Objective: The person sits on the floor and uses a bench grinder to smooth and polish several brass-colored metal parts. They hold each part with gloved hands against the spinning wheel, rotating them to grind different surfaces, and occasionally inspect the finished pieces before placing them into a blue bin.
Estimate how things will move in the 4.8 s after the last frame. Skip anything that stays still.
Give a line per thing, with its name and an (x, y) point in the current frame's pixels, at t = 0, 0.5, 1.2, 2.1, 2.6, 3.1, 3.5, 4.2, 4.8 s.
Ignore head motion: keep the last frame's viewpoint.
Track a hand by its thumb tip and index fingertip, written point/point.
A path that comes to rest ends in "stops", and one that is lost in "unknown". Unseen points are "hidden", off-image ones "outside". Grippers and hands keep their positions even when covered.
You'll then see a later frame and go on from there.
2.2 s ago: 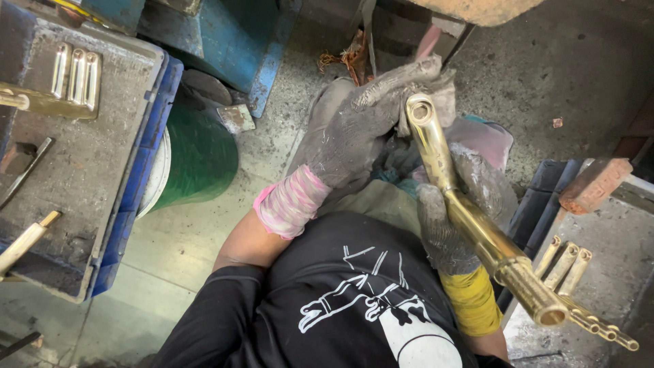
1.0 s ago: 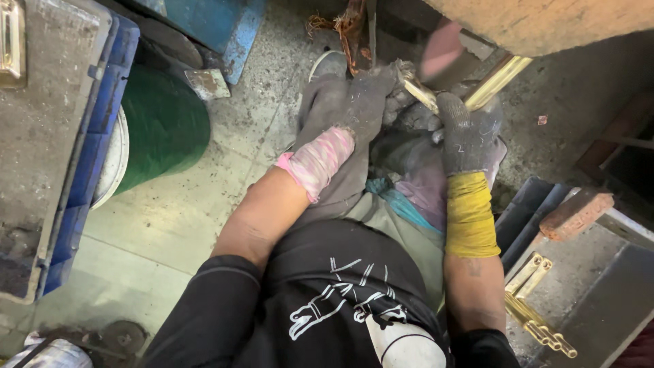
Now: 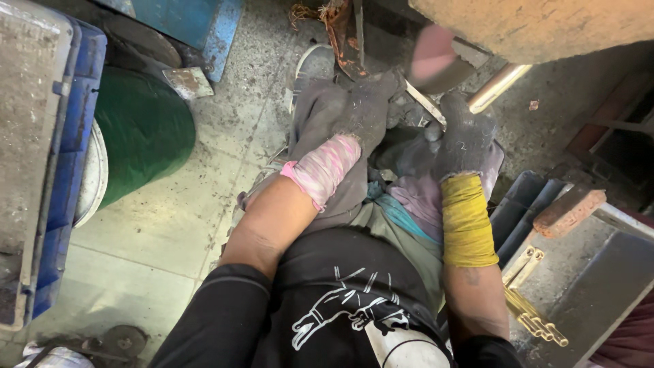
L-shaped brass faucet spout: (476, 104) (483, 123) (478, 109) (484, 118) (481, 248) (458, 273) (461, 240) (425, 216) (416, 158)
small dirty gray rag: (396, 80) hidden hidden hidden (439, 161) (445, 172) (427, 171) hidden hidden
left hand: (392, 75)/(404, 82) (405, 88)/(409, 104) (400, 93)/(399, 109) (411, 84)/(407, 94) (416, 160)/(439, 155) (392, 189)/(431, 166) (410, 188)/(442, 181) (468, 293)/(498, 274) (403, 144)/(410, 124)
right hand: (440, 120)/(448, 105) (438, 131)/(444, 117) (443, 123)/(443, 108) (455, 118)/(454, 111) (438, 207)/(465, 202) (412, 231)/(429, 213) (418, 215)/(432, 204) (393, 243)/(433, 229) (539, 202)/(579, 203)

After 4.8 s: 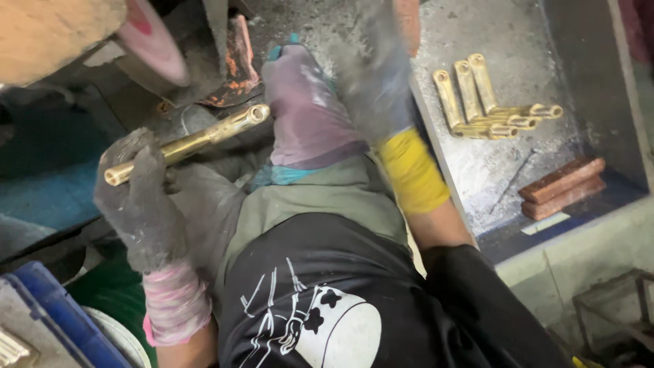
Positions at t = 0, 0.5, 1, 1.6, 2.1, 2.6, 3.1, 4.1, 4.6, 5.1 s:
L-shaped brass faucet spout: (189, 145) (167, 133) (171, 106) (181, 98) (156, 142) (172, 143) (163, 126) (181, 85) (176, 91) (165, 101)
reddish-brown polishing compound bar: (409, 22) (336, 25) (203, 121) (202, 117) (355, 6) (395, 12) stops
left hand: (148, 155)/(147, 135) (145, 137)/(135, 128) (149, 97)/(134, 90) (164, 93)/(148, 87) (135, 142)/(118, 130) (156, 129)/(121, 117) (140, 143)/(126, 119) (154, 88)/(165, 67) (138, 92)/(151, 75) (141, 103)/(158, 92)
right hand: (334, 55)/(356, 19) (331, 10)/(325, 2) (198, 126)/(186, 123) (186, 110)/(180, 110) outside (314, 68)/(314, 60) (226, 81)/(228, 104) (223, 53)/(234, 69) (221, 40)/(225, 85) (215, 59)/(214, 91)

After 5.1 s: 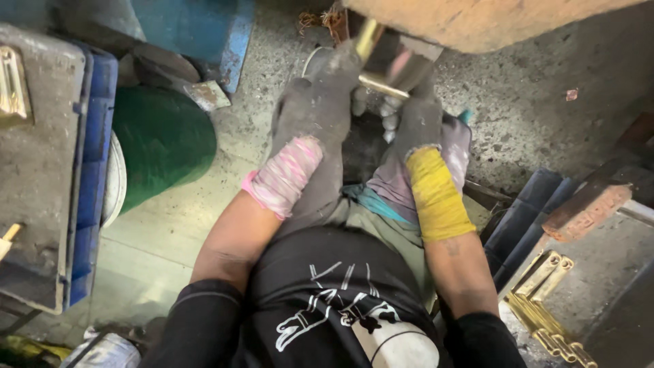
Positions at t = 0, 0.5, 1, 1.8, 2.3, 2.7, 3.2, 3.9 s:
L-shaped brass faucet spout: (363, 66) (352, 65) (381, 74) (378, 70) (368, 67) (391, 74) (390, 75) (362, 59)
left hand: (358, 61)/(370, 58) (341, 63)/(347, 59) (366, 59)/(382, 73) (360, 60)/(381, 79) (345, 61)/(359, 72) (370, 61)/(391, 80) (385, 69)/(394, 70) (349, 45)/(368, 60)
right hand: (426, 76)/(396, 93) (424, 65)/(388, 84) (441, 95)/(422, 100) (445, 94)/(441, 94) (436, 96)/(444, 82) (462, 95)/(433, 115) (457, 92)/(420, 120) (434, 78)/(398, 102)

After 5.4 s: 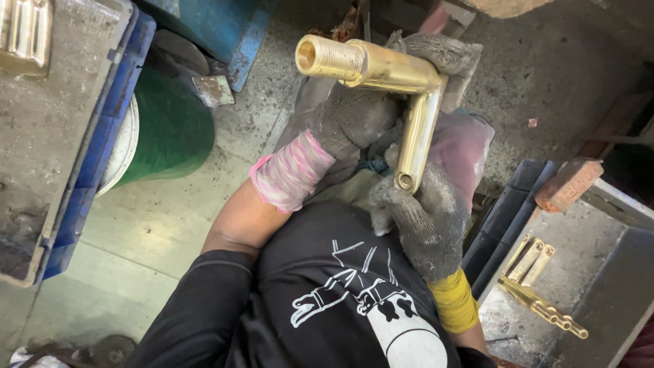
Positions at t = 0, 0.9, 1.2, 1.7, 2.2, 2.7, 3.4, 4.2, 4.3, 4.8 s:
L-shaped brass faucet spout: (421, 80) (407, 88) (379, 92) (373, 70) (399, 65) (404, 70) (478, 82) (485, 140) (483, 133) (482, 118)
reddish-brown polishing compound bar: (569, 185) (569, 185) (569, 185) (511, 129) (412, 102) (496, 105) (600, 174) stops
small dirty gray rag: (458, 78) (379, 44) hidden hidden hidden hidden hidden hidden hidden hidden
left hand: (402, 100)/(409, 85) (389, 86)/(395, 52) (380, 69)/(375, 56) (382, 32)/(374, 23) (405, 27)/(386, 15) (419, 40)/(410, 25) (484, 110)/(511, 72) (308, 140)/(319, 103) (306, 132)/(322, 97) (386, 70)/(403, 66)
right hand: (389, 197)/(385, 188) (426, 171)/(418, 172) (523, 170)/(578, 171) (509, 135)/(503, 118) (409, 103)/(397, 99) (483, 97)/(488, 102) (522, 155)/(570, 128) (451, 136)/(463, 124) (448, 133)/(475, 114) (443, 120)/(474, 89)

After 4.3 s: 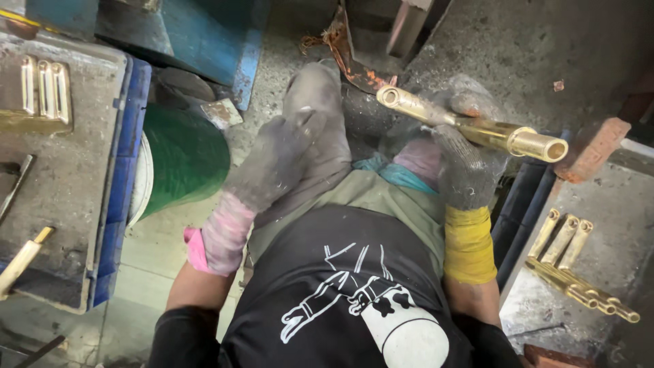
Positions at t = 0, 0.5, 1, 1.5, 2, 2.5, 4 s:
L-shaped brass faucet spout: (470, 127) (462, 116) (443, 79) (435, 82) (436, 85) (425, 81) (409, 67)
left hand: (311, 150)/(320, 117) (367, 89)/(385, 79) (366, 55)/(381, 63) (372, 60)/(380, 67) (372, 65)/(382, 70) (363, 63)/(373, 68) (354, 55)/(356, 64)
right hand: (438, 131)/(459, 111) (427, 123)/(450, 92) (417, 98)/(446, 59) (404, 96)/(431, 73) (409, 92)/(425, 87) (402, 87)/(409, 85) (383, 87)/(392, 77)

